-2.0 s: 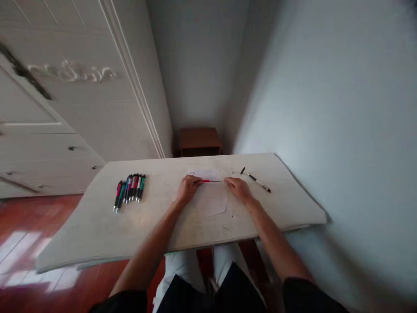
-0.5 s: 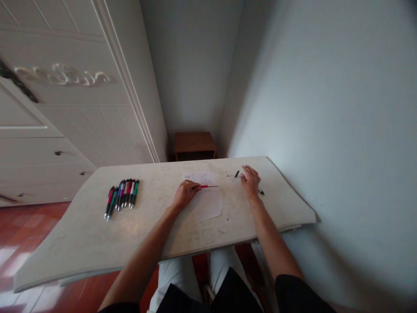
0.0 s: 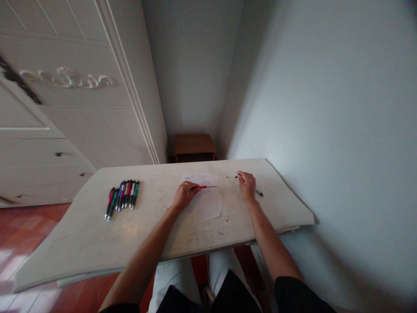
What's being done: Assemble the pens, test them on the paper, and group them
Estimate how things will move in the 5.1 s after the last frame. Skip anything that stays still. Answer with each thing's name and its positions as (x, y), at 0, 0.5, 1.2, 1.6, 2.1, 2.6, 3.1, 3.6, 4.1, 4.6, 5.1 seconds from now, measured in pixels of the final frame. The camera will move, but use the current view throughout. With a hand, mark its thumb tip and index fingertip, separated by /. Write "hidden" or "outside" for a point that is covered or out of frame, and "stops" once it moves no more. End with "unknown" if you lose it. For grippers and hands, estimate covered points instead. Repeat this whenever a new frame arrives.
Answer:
black pen grip section: (237, 177) (220, 182) (218, 183) (215, 187) stops
left hand: (200, 188)/(200, 188) (199, 187)/(199, 186) (199, 187)/(199, 186) (202, 189)/(202, 188) (203, 190)/(203, 189) (203, 187)/(202, 187) (204, 188)/(202, 188) (200, 184)/(200, 185) (198, 182)/(199, 179) (200, 183)/(198, 176) (200, 187)/(201, 180)
right hand: (239, 175)/(236, 173) (224, 182)/(225, 182) (223, 184)/(223, 183) (218, 188)/(217, 185) (217, 188)/(217, 188) (216, 185)/(216, 187) (217, 185)/(218, 191) (217, 186)/(217, 188) stops

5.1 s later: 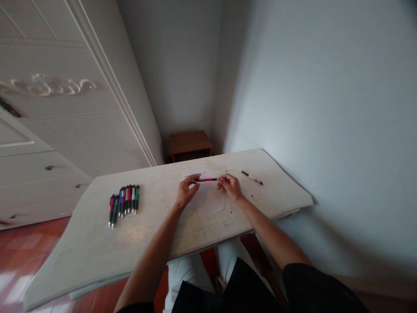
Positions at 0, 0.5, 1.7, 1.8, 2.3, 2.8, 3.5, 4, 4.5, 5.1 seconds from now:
small silver pen tip cone: (227, 170) (227, 170) (227, 170) (227, 170) (227, 170) (226, 170) (222, 176) stops
right hand: (218, 178)/(219, 181) (219, 178)/(221, 184) (218, 180)/(219, 182) (218, 180)/(219, 182) (216, 181)/(218, 181) (229, 175)/(224, 168) (223, 176)/(221, 175) (222, 176)/(221, 175) (221, 178)/(220, 177) (221, 178)/(219, 179)

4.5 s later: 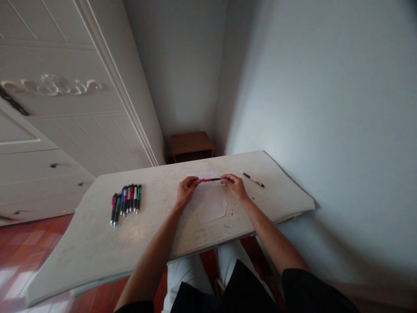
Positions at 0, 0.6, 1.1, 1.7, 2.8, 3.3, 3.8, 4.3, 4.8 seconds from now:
pink click pen barrel: (204, 180) (204, 180) (205, 181) (207, 180) (207, 182) (208, 178) (188, 184) (183, 186) (191, 185)
black pen grip section: (215, 179) (216, 179) (217, 179) (219, 178) (220, 180) (220, 179) (194, 195) (190, 195) (198, 195)
small silver pen tip cone: (221, 178) (222, 179) (223, 178) (225, 178) (225, 180) (226, 180) (197, 201) (194, 199) (201, 200)
left hand: (200, 180)/(198, 180) (199, 183)/(199, 181) (201, 181)/(198, 176) (202, 184)/(200, 177) (200, 182)/(199, 182) (200, 179)/(199, 177) (182, 171)/(185, 177) (179, 175)/(180, 175) (187, 173)/(187, 174)
right hand: (223, 179)/(222, 178) (222, 179)/(221, 180) (224, 178)/(222, 180) (226, 176)/(224, 181) (225, 177)/(227, 184) (226, 176)/(228, 186) (226, 178)/(222, 189) (224, 179)/(221, 190) (215, 186)/(213, 187)

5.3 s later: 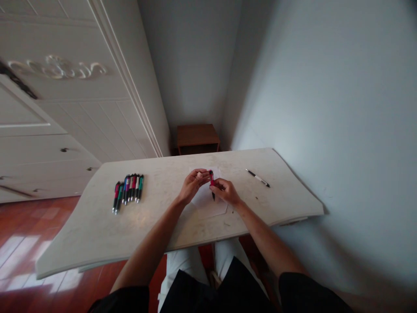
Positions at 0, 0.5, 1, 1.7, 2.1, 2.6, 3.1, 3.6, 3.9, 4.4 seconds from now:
pink click pen barrel: (212, 182) (225, 186) (227, 184) (223, 186) (224, 187) (224, 187) (224, 188) (224, 188) (229, 184) (227, 184)
black pen grip section: (213, 195) (214, 189) (216, 186) (215, 186) (216, 186) (216, 190) (215, 191) (215, 192) (220, 188) (219, 188)
small silver pen tip cone: (214, 200) (208, 190) (213, 187) (212, 187) (213, 187) (213, 191) (211, 192) (211, 194) (217, 190) (216, 190)
left hand: (201, 174)/(206, 173) (201, 182)/(203, 178) stops
right hand: (210, 188)/(212, 189) (215, 188)/(212, 188) (217, 186)/(216, 188) (215, 186)/(212, 188) (216, 185)/(213, 188) (215, 188)/(213, 191) (214, 190)/(213, 193) (215, 190)/(213, 194) (219, 187)/(218, 190) (218, 187)/(217, 191)

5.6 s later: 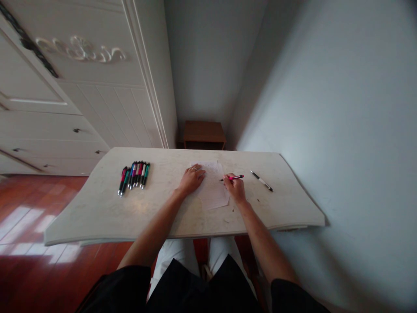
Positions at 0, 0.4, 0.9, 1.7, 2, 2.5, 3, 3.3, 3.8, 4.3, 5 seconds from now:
right hand: (224, 176)/(224, 181) (223, 177)/(223, 183) (222, 178)/(221, 182) (222, 179)/(222, 185) (221, 180)/(221, 185) (224, 179)/(223, 184) (222, 179)/(221, 185) (221, 179)/(221, 185) (232, 172)/(228, 177) (228, 173)/(243, 162) (230, 172)/(246, 162)

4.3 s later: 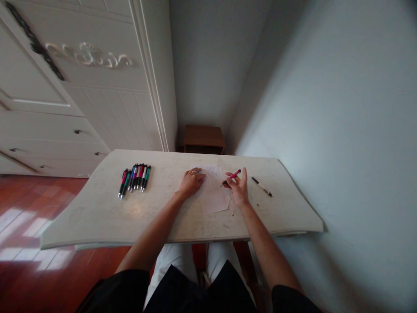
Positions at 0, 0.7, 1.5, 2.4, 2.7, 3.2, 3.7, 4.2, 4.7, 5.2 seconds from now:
pink click pen barrel: (234, 175) (238, 175) (233, 175) (237, 176) (239, 180) stops
black pen grip section: (225, 181) (227, 182) (225, 184) (227, 185) (230, 191) (231, 194) (229, 193) stops
small silver pen tip cone: (222, 183) (222, 186) (220, 188) (223, 188) (226, 196) (227, 199) (226, 197) stops
right hand: (228, 178)/(243, 167) (230, 176)/(246, 167) (226, 180)/(240, 166) (232, 180)/(236, 169) (245, 172)/(239, 180) (246, 171)/(238, 183) (244, 172)/(237, 181) (243, 173)/(237, 181) (245, 173)/(240, 182) (246, 173)/(242, 182)

